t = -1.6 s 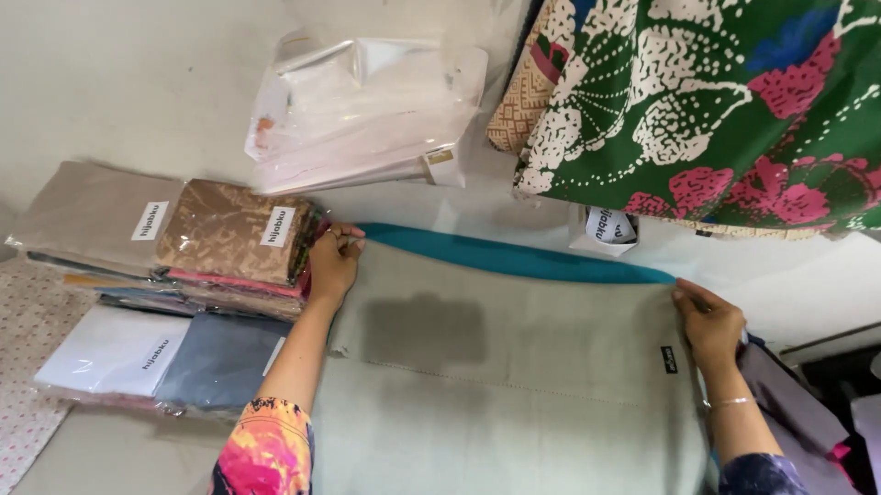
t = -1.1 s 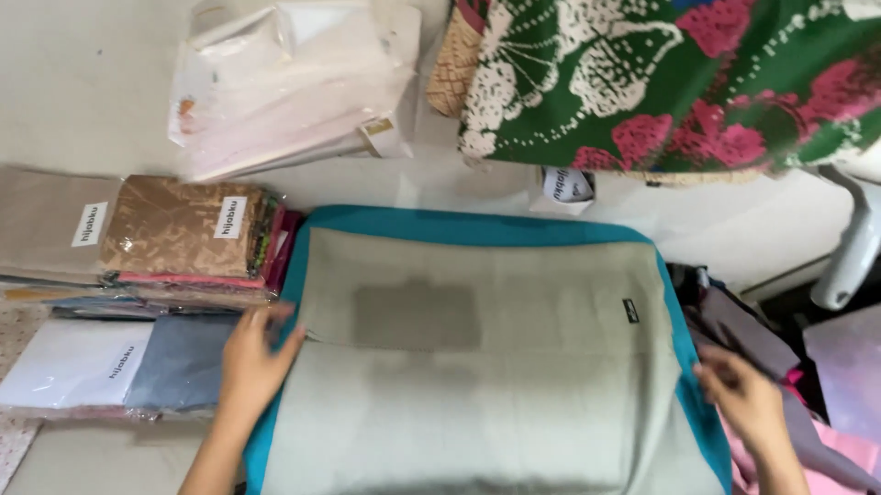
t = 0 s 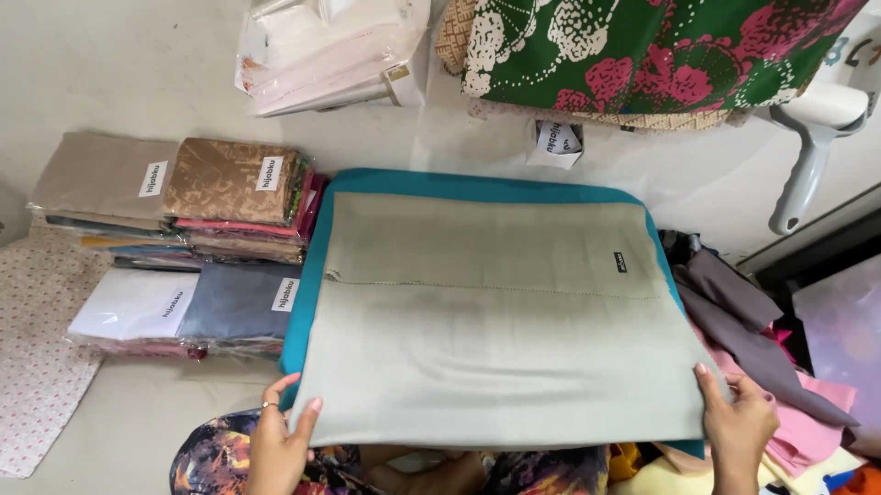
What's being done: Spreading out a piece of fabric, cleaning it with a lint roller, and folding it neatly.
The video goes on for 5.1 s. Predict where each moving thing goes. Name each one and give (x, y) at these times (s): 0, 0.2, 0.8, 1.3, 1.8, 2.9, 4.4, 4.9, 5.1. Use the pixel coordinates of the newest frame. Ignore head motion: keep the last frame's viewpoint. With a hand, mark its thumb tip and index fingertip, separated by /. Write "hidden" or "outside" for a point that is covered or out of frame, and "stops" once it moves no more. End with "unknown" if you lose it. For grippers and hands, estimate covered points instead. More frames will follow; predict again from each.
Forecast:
left hand: (317, 404)/(295, 376) (316, 415)/(295, 384) (306, 419)/(287, 384) (307, 416)/(297, 414) (304, 415)/(298, 409) (302, 400)/(290, 394) (310, 270)/(324, 252) (338, 215)/(328, 220) (332, 206)/(327, 201)
right hand: (701, 368)/(717, 385) (686, 402)/(710, 396) (741, 403)/(754, 390) (688, 420)/(702, 416) (705, 419)/(713, 422) (717, 404)/(732, 407) (653, 288)/(637, 267) unknown

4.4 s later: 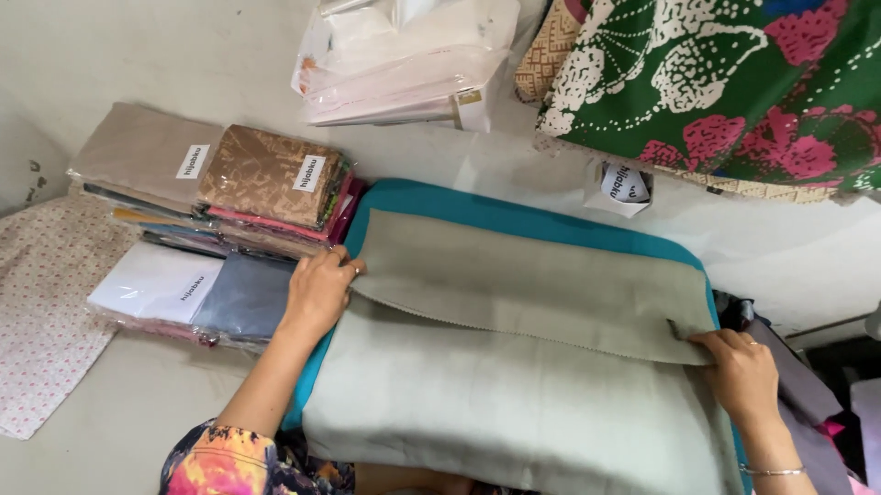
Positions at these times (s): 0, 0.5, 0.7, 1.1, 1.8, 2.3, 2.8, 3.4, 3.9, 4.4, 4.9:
lint roller with gray handle: hidden hidden hidden (828, 266) (446, 304) (552, 328) (659, 349) (695, 366) (652, 282) (468, 288) (383, 282)
left hand: (339, 290)/(357, 272) (374, 228)/(363, 231) (369, 217)/(365, 211) (406, 242)/(402, 230) (419, 257)/(401, 224) (424, 260)/(400, 221) (424, 261)/(400, 220) (428, 257)/(405, 221) (427, 256)/(403, 221) (397, 234)/(390, 211) (359, 231)/(360, 203)

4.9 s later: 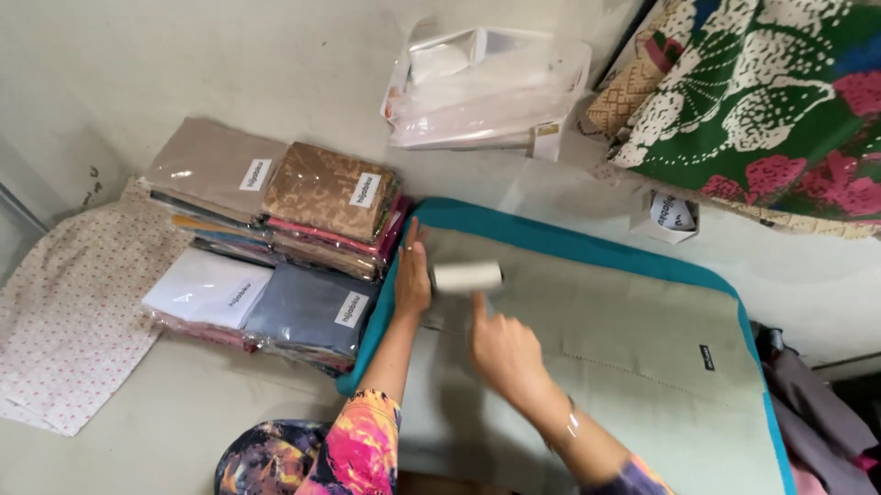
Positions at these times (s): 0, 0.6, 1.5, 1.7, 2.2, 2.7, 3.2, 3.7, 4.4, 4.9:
sage green fabric: (567, 368) (569, 374) (566, 369) (568, 367) (569, 369) (570, 369) (571, 369) (569, 387) (566, 386) (562, 392)
lint roller with gray handle: (471, 292) (461, 260) (524, 281) (563, 289) (659, 328) (729, 337) (742, 440) outside (422, 367) (516, 445)
left hand: (419, 244)/(416, 218) (412, 250)/(400, 222) (471, 273)/(455, 245) (476, 278)/(455, 244) (480, 282)/(454, 241) (488, 285)/(457, 240) (552, 353)/(535, 304) (411, 408)/(387, 366) (360, 467)/(366, 465) (345, 472)/(341, 448)
right hand: (487, 327)/(484, 290) (477, 303)/(472, 269) (537, 319)/(535, 287) (570, 330)/(572, 298) (660, 364)/(664, 339) (721, 368)/(731, 353) outside/(762, 455) outside (472, 402)/(444, 367) (571, 484)/(531, 441)

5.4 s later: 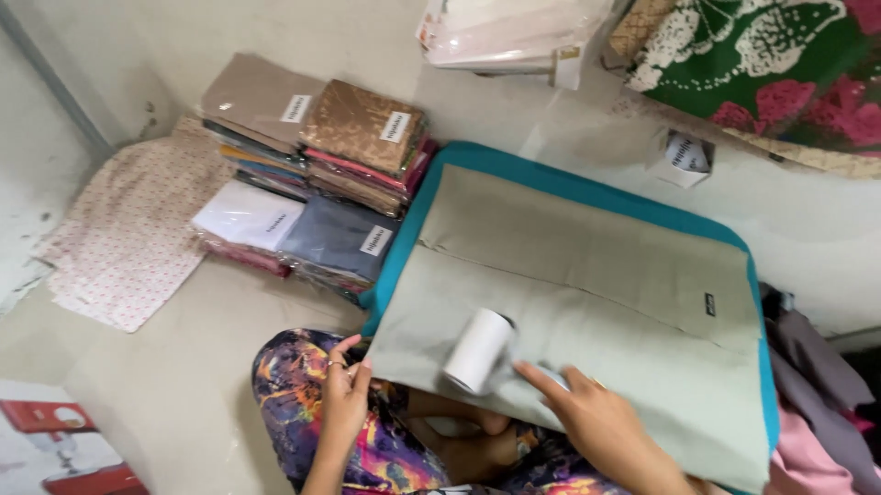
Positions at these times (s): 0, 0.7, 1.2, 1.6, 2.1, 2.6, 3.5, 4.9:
lint roller with gray handle: (501, 360) (605, 383) (650, 267) (526, 231) (522, 204) (481, 180) (559, 203) (731, 336)
left hand: (368, 363)/(360, 338) (367, 360)/(379, 348) (456, 298)/(464, 285) (439, 223)/(424, 217) (437, 234)/(421, 208) (463, 234)/(450, 209) (472, 237)/(452, 209) (473, 238)/(452, 208)
right hand: (548, 401)/(521, 360) (622, 445)/(625, 394) (659, 311)/(660, 276) (545, 267)/(540, 237) (537, 234)/(536, 211) (486, 210)/(488, 191) (566, 238)/(572, 211) (725, 362)/(741, 340)

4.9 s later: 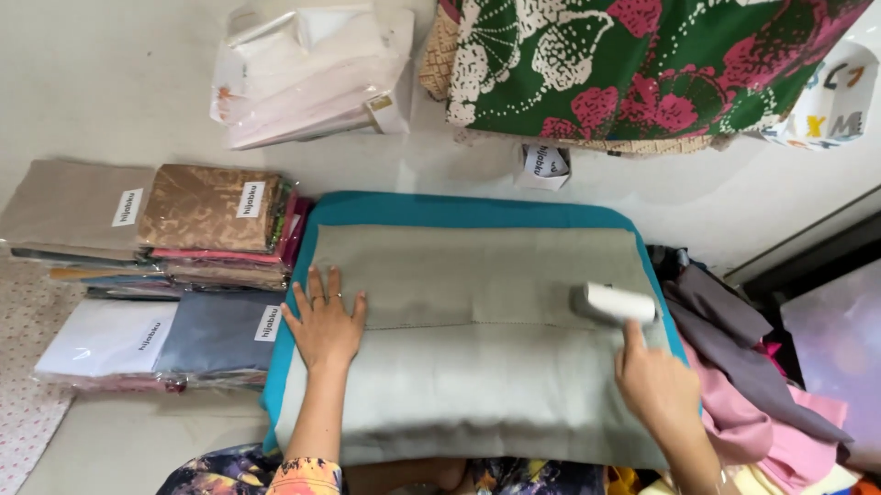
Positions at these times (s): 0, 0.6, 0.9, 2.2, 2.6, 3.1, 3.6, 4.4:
sage green fabric: (479, 337) (478, 334) (476, 334) (484, 333) (483, 330) (477, 335) (469, 334) (460, 334)
lint roller with gray handle: (626, 319) (652, 333) (634, 260) (483, 258) (434, 243) (352, 249) (345, 242) (343, 314)
left hand: (361, 296)/(331, 270) (362, 294)/(333, 271) (362, 296)/(334, 272) (362, 297)/(334, 272) (359, 295)/(331, 271) (331, 288)/(298, 267) (303, 293)/(273, 271) (325, 314)/(273, 271)
right hand: (627, 346)/(637, 319) (653, 366)/(655, 341) (637, 295)/(640, 272) (490, 295)/(493, 277) (450, 287)/(449, 257) (371, 288)/(369, 257) (367, 280)/(364, 249) (360, 348)/(360, 308)

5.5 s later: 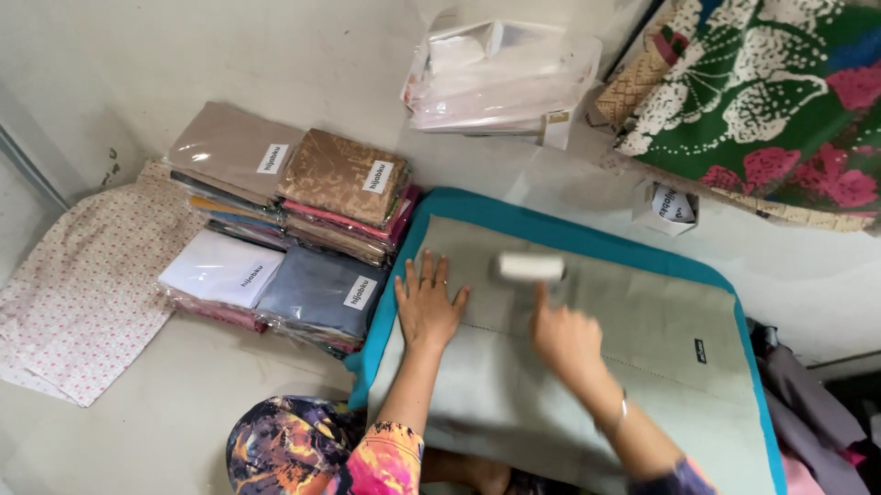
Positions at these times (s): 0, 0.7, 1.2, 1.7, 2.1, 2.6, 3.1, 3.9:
sage green fabric: (564, 355) (568, 357) (556, 355) (560, 358) (582, 359) (578, 360) (577, 361) (577, 374)
lint roller with gray handle: (535, 281) (649, 288) (717, 302) outside outside outside stops
left hand: (468, 289)/(444, 260) (465, 288)/(441, 259) (464, 285)/(440, 257) (465, 291)/(436, 257) (469, 325)/(489, 302) (448, 284)/(456, 278) (441, 284)/(448, 278) (407, 332)/(412, 310)
right hand: (545, 320)/(543, 284) (650, 326)/(653, 302) (711, 338)/(719, 316) outside outside (637, 364)/(649, 327) (728, 376)/(721, 346) (776, 437)/(774, 408)

